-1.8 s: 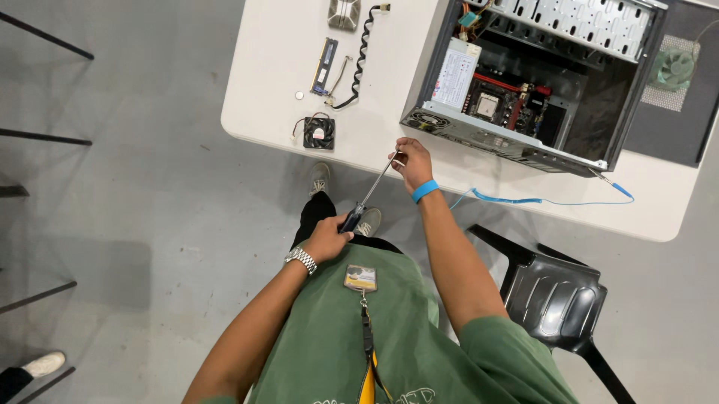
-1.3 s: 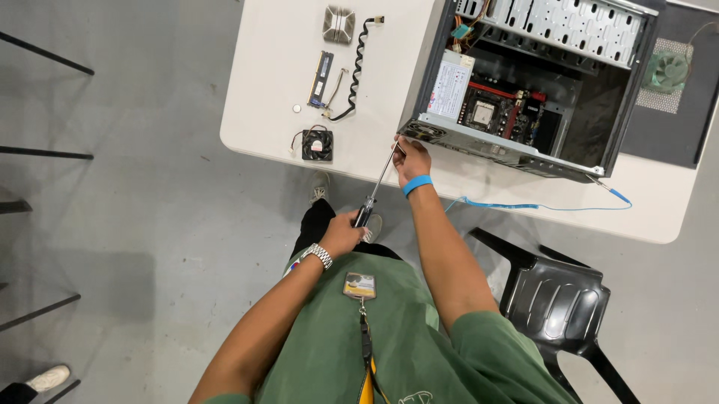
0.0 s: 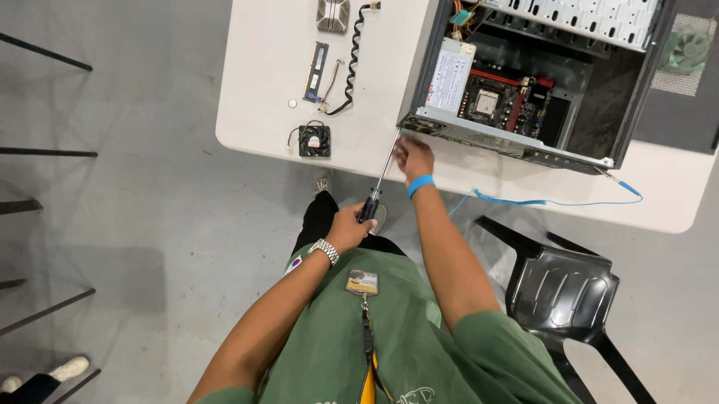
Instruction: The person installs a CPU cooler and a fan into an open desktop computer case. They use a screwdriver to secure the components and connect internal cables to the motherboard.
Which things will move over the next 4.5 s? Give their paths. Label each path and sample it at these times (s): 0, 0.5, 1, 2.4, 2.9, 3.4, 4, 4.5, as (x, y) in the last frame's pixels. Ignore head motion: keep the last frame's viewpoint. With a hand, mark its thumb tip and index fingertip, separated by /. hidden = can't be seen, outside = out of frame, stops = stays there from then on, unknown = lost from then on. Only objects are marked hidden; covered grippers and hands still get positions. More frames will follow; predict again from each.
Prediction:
left hand: (373, 222)/(371, 207) (382, 229)/(368, 210) (388, 232)/(375, 208) (386, 231)/(369, 209) (372, 212)/(372, 214) (372, 219)/(365, 207) (386, 235)/(370, 209) (392, 227)/(373, 210)
right hand: (402, 138)/(399, 140) (365, 212)/(374, 211) (373, 216)/(384, 202) (368, 204)/(381, 190) (365, 208)/(374, 184) (373, 204)/(377, 181) (374, 206)/(391, 180) (372, 208)/(388, 188)

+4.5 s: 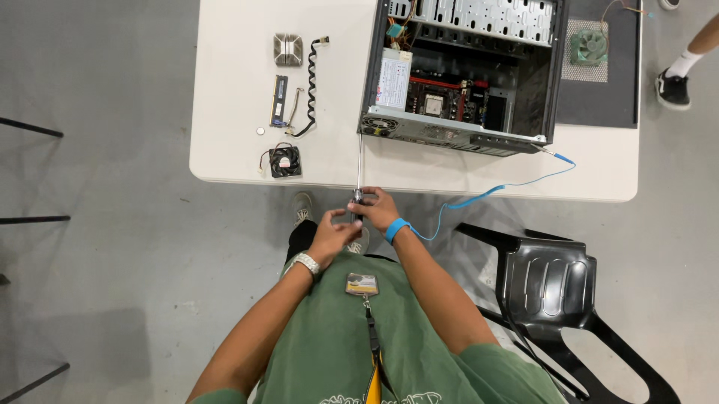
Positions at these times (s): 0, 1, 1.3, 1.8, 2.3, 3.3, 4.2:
black-handled screwdriver: (359, 184) (350, 187) (347, 184) (342, 182) (345, 178) (343, 137) (344, 81)
left hand: (366, 222)/(348, 212) (348, 218)/(352, 220) (349, 218)/(351, 218) (345, 217)/(352, 225) (341, 215)/(342, 217) (328, 184)/(327, 184) (349, 149)/(340, 135)
right hand: (346, 207)/(359, 190) (400, 136)/(415, 121) (394, 135)/(408, 119) (398, 134)/(410, 122) (405, 138)/(416, 121) (409, 142)/(417, 129) (416, 143)/(423, 135)

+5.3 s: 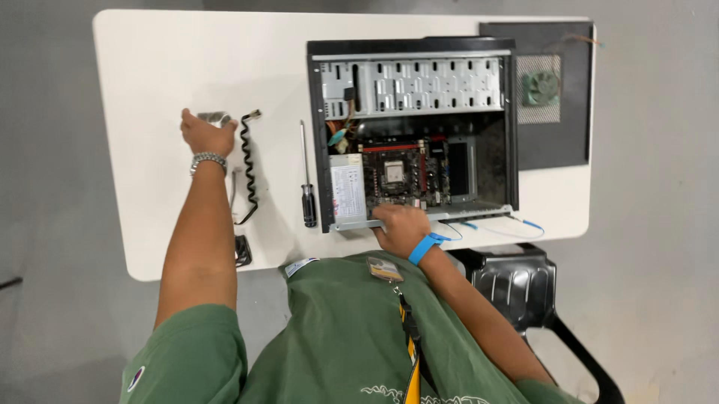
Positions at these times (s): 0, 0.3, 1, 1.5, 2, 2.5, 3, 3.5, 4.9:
square silver CPU heatsink: (211, 119) (212, 122) (374, 204) (409, 217) (419, 176) (395, 176) stops
left hand: (233, 122)/(185, 111) (228, 126)/(196, 112) (388, 218)/(360, 174) (416, 225)/(395, 192) (332, 186)/(316, 168) (328, 184)/(308, 170) stops
right hand: (378, 227)/(374, 221) (375, 227)/(374, 220) (376, 237)/(387, 190) (400, 237)/(409, 195) (422, 194)/(426, 154) (402, 193)/(399, 159) stops

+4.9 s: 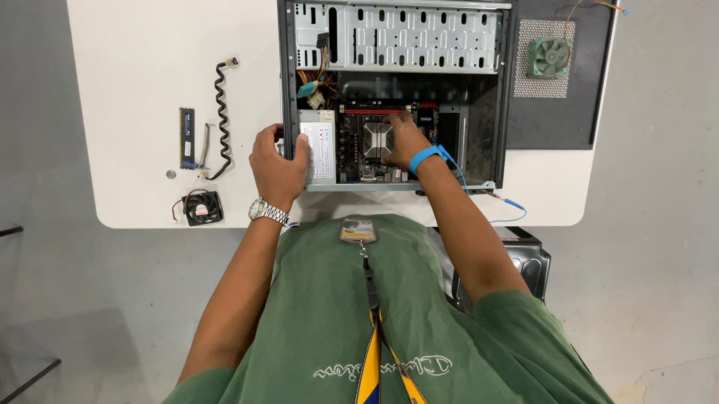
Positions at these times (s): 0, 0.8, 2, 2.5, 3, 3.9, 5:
metal retention clip with blue lever: (204, 146) (204, 146) (268, 165) (308, 172) (327, 173) (350, 152) (344, 141)
left hand: (301, 135)/(283, 127) (180, 185)/(179, 179) (262, 157)/(279, 158) (307, 161)/(319, 166) (324, 163)/(335, 170) (346, 175)/(347, 171) (351, 163)/(350, 155)
right hand: (383, 162)/(385, 122) (441, 176)/(445, 171) (317, 198)/(313, 167) (320, 214)/(319, 190) (341, 204)/(338, 191) (359, 184)/(366, 163) (361, 183)/(359, 168)

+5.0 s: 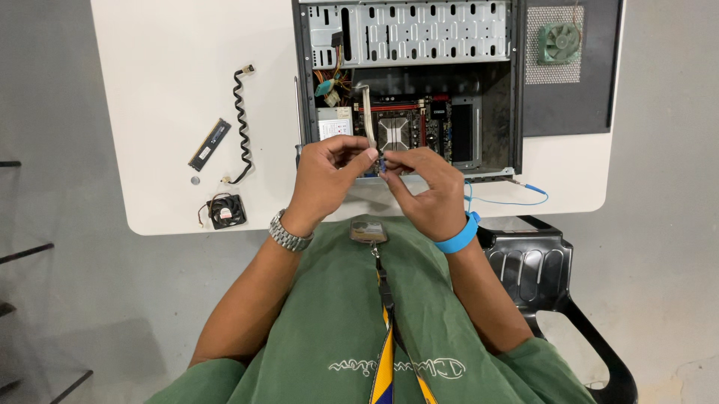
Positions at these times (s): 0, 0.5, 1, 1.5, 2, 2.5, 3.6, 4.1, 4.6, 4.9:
metal retention clip with blue lever: (370, 129) (378, 127) (384, 129) (378, 143) (392, 124) (395, 139) (389, 140) (388, 140) (385, 137) (386, 134)
left hand: (376, 151)/(374, 144) (367, 143)/(377, 141) (372, 152)/(370, 132) (346, 122)/(352, 110) (332, 115)/(334, 107) (326, 130)/(328, 126) stops
right hand: (387, 170)/(386, 154) (388, 163)/(385, 154) (394, 161)/(401, 148) (409, 174)/(413, 163) (403, 158)/(406, 148) (406, 163)/(402, 160) (404, 167)/(404, 161) (406, 168)/(406, 163) (401, 163)/(402, 159) (401, 159)/(402, 154)

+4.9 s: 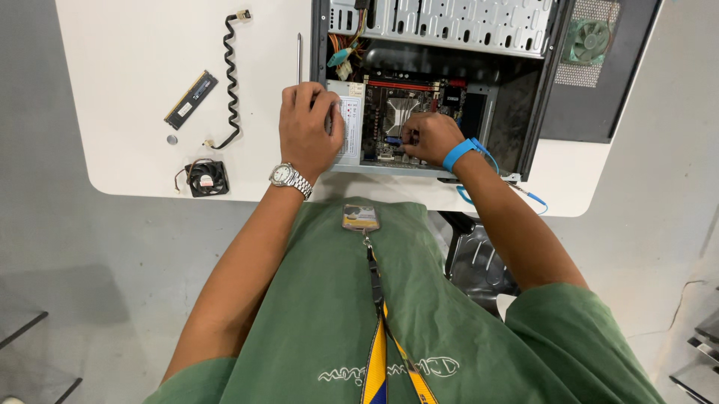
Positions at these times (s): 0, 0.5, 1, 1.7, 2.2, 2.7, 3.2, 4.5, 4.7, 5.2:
left hand: (334, 105)/(337, 103) (335, 105)/(337, 104) (391, 122)/(399, 116) (393, 141)/(392, 124) (394, 142)/(394, 109) (392, 140)/(392, 108) (394, 141)/(394, 111) (386, 145)/(395, 103) (391, 153)/(400, 104) (400, 138)/(398, 100)
right hand: (406, 145)/(408, 141) (404, 147)/(404, 131) (413, 124)/(422, 94) (423, 135)/(416, 94) (417, 139)/(418, 96) (415, 90)/(414, 83) (408, 92)/(405, 90) (411, 140)/(411, 92) (410, 141)/(410, 92) (413, 136)/(409, 91)

